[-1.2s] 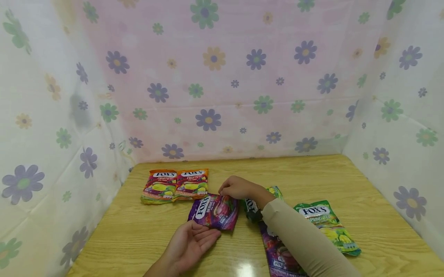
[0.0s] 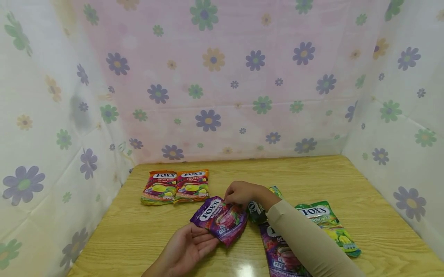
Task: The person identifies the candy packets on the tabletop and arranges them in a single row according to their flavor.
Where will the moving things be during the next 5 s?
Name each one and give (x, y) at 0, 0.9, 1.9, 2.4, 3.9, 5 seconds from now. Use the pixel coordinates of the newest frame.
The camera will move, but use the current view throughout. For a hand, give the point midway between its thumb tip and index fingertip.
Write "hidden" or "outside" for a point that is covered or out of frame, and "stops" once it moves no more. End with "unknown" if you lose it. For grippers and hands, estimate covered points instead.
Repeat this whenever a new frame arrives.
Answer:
purple Fox's Berries candy packet: (220, 220) (218, 211) (217, 185) (215, 170) (219, 164) (220, 174)
left hand: (202, 229) (203, 221) (198, 192) (194, 174) (199, 166) (202, 174)
right hand: (219, 202) (221, 195) (224, 172) (225, 159) (229, 162) (229, 172)

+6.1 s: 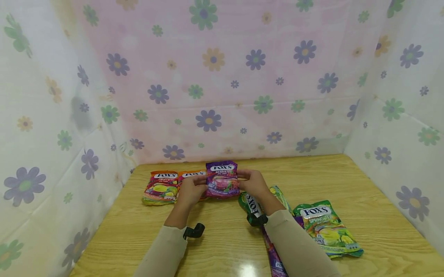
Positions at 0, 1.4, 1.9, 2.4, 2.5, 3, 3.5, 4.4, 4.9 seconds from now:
left hand: (204, 181) (205, 185) (206, 185) (205, 184) (204, 183) (212, 185) (225, 196) (250, 226) (258, 239)
right hand: (232, 177) (235, 184) (236, 184) (235, 183) (235, 182) (235, 181) (246, 184) (292, 205) (314, 226)

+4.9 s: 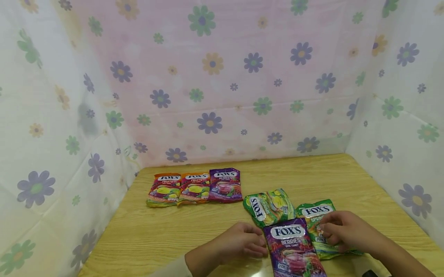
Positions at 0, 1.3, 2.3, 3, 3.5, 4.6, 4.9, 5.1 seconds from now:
purple Fox's Berries candy packet: (294, 249) (294, 250) (296, 248) (290, 234) (281, 217) (266, 190) (263, 184) (262, 180)
left hand: (260, 238) (264, 246) (266, 245) (261, 227) (254, 210) (244, 183) (242, 177) (241, 174)
right hand: (315, 224) (307, 239) (308, 237) (301, 219) (292, 204) (277, 179) (274, 174) (272, 171)

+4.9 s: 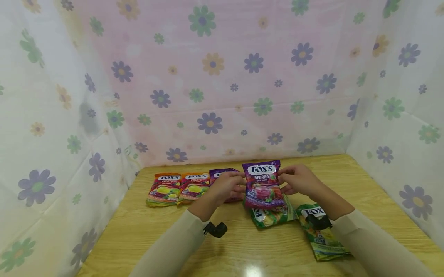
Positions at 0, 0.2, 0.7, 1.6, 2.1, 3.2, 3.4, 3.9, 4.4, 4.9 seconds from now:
purple Fox's Berries candy packet: (263, 184) (261, 181) (259, 176) (255, 179) stops
left hand: (242, 178) (240, 175) (239, 169) (237, 172) (237, 174) (240, 178) (240, 181) (251, 202) (262, 220) (267, 233)
right hand: (274, 174) (271, 172) (268, 167) (262, 172) (261, 174) (267, 178) (268, 179) (270, 181) (276, 180) (273, 187)

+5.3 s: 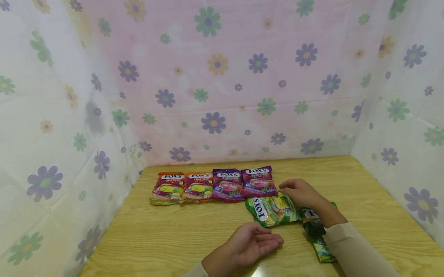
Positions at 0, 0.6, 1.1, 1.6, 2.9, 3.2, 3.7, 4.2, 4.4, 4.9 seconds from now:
green Fox's candy packet: (272, 209) (274, 212) (275, 221) (274, 226) (273, 226) (273, 225) (273, 219) (273, 209) (273, 203) (276, 182)
left hand: (265, 231) (261, 230) (255, 233) (245, 229) (243, 223) (242, 221) (240, 216) (240, 207) (240, 201) (242, 178)
right hand: (275, 188) (278, 195) (280, 205) (275, 207) (277, 206) (278, 205) (279, 202) (283, 194) (282, 189) (284, 168)

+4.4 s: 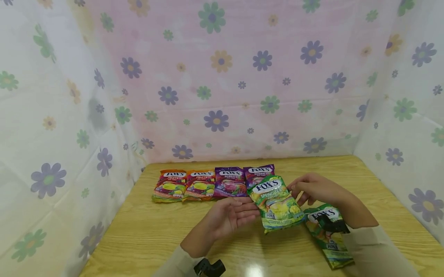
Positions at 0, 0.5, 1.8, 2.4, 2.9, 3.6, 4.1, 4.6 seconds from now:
green Fox's candy packet: (277, 203) (279, 181) (287, 161) (289, 170) (290, 177) (290, 180) stops
left hand: (242, 200) (245, 177) (257, 161) (260, 167) (263, 172) (260, 172) unknown
right hand: (286, 189) (288, 167) (297, 154) (297, 162) (297, 168) (298, 171) stops

